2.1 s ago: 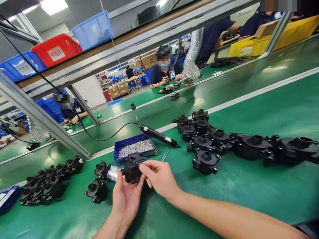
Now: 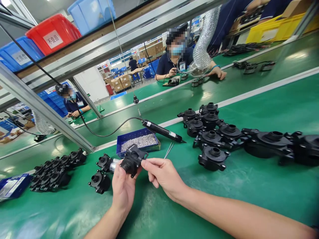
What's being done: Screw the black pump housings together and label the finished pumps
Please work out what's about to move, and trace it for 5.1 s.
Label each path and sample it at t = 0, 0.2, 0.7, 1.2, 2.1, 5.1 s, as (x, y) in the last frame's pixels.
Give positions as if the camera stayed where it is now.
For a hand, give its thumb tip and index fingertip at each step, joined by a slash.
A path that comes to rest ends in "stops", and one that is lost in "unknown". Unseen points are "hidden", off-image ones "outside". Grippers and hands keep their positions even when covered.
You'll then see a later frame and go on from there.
black pump housing: (133, 161) (128, 161) (129, 172) (145, 191) (147, 190) (143, 187)
black electric screwdriver: (162, 131) (162, 131) (162, 131) (153, 128) (134, 151) (136, 164)
left hand: (122, 165)/(127, 161) (124, 168)/(123, 160) (130, 168)/(132, 160) (150, 181)/(147, 179) (152, 183)/(150, 178) (142, 170)/(141, 163)
right hand: (140, 161)/(140, 169) (140, 162)/(144, 172) (142, 153)/(150, 160) (144, 129)/(150, 127) (119, 157)/(123, 155) (118, 179)/(122, 173)

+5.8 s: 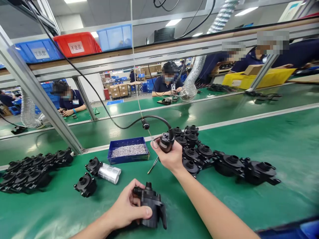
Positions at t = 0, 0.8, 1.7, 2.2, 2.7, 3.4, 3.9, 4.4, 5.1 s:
black pump housing: (151, 206) (159, 179) (198, 174) stops
black pump housing: (85, 185) (85, 185) (83, 202) (153, 209) stops
black electric screwdriver: (166, 143) (152, 143) (146, 139) stops
left hand: (152, 214)/(143, 193) (158, 189)/(154, 174) (85, 194)/(85, 196) (137, 183)/(139, 180) (132, 183)/(132, 177) (131, 177)/(135, 180) (128, 181)/(133, 187) (129, 177)/(132, 181) (152, 190)/(145, 201)
right hand: (153, 142)/(156, 141) (158, 147)/(155, 132) (134, 148)/(135, 148) (130, 148)/(131, 145) (135, 177)/(132, 179) (136, 174)/(134, 176) (139, 161)/(140, 164) (156, 188)/(157, 193) (160, 191)/(157, 192)

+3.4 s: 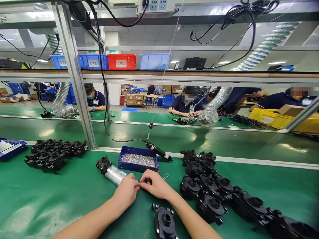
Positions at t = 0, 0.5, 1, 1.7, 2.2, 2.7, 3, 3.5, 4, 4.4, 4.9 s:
black pump housing: (165, 222) (165, 222) (163, 223) (159, 223) (151, 219) (150, 219) (149, 210) (147, 191) (148, 188) (144, 190) (145, 199)
left hand: (137, 186)/(140, 190) (134, 189)/(137, 196) (135, 185)/(137, 191) (158, 206)/(150, 215) (150, 203)/(147, 208) (156, 201)/(151, 209) (158, 210)/(152, 206) (141, 186)/(143, 181) (142, 192)/(145, 178) (143, 185)/(143, 180) (148, 196)/(142, 192)
right hand: (142, 184)/(141, 185) (151, 172)/(151, 176) (166, 204)/(165, 210) (169, 209)/(164, 209) (164, 207)/(161, 207) (161, 206)/(160, 205) (161, 203)/(156, 198) (157, 202)/(151, 206) (152, 204)/(148, 200) (155, 192)/(155, 198) (154, 153)/(155, 149)

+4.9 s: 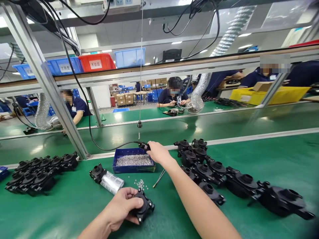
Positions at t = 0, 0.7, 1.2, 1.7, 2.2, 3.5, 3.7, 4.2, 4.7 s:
black pump housing: (142, 205) (136, 208) (137, 208) (139, 208) (141, 208) (142, 208) (144, 209) stops
black electric screwdriver: (151, 149) (137, 174) (135, 175) (132, 175) (147, 159) (138, 160) (138, 157) (149, 145) (156, 151)
left hand: (145, 200)/(140, 196) (141, 190)/(140, 186) unknown
right hand: (148, 151)/(148, 148) (125, 180)/(123, 164) (128, 191)/(125, 176) (119, 184)/(125, 177) (134, 159)/(137, 152) (126, 162)/(135, 160) (125, 156)/(131, 156) (144, 145)/(145, 143) (148, 186)/(150, 190)

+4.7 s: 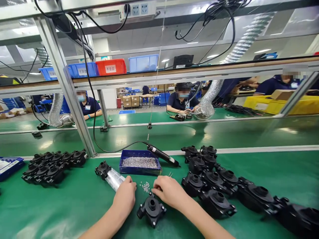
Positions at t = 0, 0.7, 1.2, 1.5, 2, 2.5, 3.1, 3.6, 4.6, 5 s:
black pump housing: (152, 209) (151, 211) (145, 217) (143, 216) (147, 199) (144, 182) (148, 185) (146, 185) (150, 189) (149, 187)
left hand: (133, 187)/(138, 192) (146, 211)/(139, 214) (146, 214)/(139, 220) (148, 205)/(137, 217) (148, 188)/(148, 197) (135, 179)/(139, 179) (133, 183)/(145, 182) (130, 181)/(145, 184) (135, 185)/(151, 191) (134, 184)/(148, 186)
right hand: (155, 189)/(156, 193) (157, 180)/(155, 184) (144, 195)/(144, 197) (145, 194)/(144, 196) (153, 178)/(147, 183) (165, 185)/(159, 189) (160, 190)/(149, 187) (147, 191)/(145, 188) (152, 195)/(148, 191) (150, 196)/(147, 195)

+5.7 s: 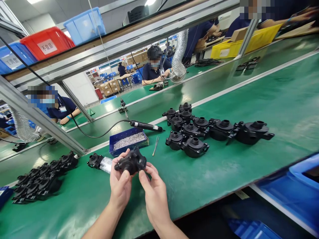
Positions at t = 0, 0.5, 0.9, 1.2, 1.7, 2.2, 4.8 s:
black pump housing: (132, 163) (135, 165) (141, 178) (144, 179) (142, 177) (142, 178) hidden
black electric screwdriver: (147, 126) (147, 126) (147, 126) (145, 128) (132, 132) (124, 141) (118, 157)
left hand: (127, 169)/(123, 158) (131, 171)/(129, 159) (143, 172)/(141, 170) stops
right hand: (140, 169)/(139, 167) (146, 174)/(149, 181) (144, 142)/(145, 137) (140, 132)/(137, 127) (115, 126)/(122, 123) (107, 141)/(115, 135) (101, 168)/(110, 159)

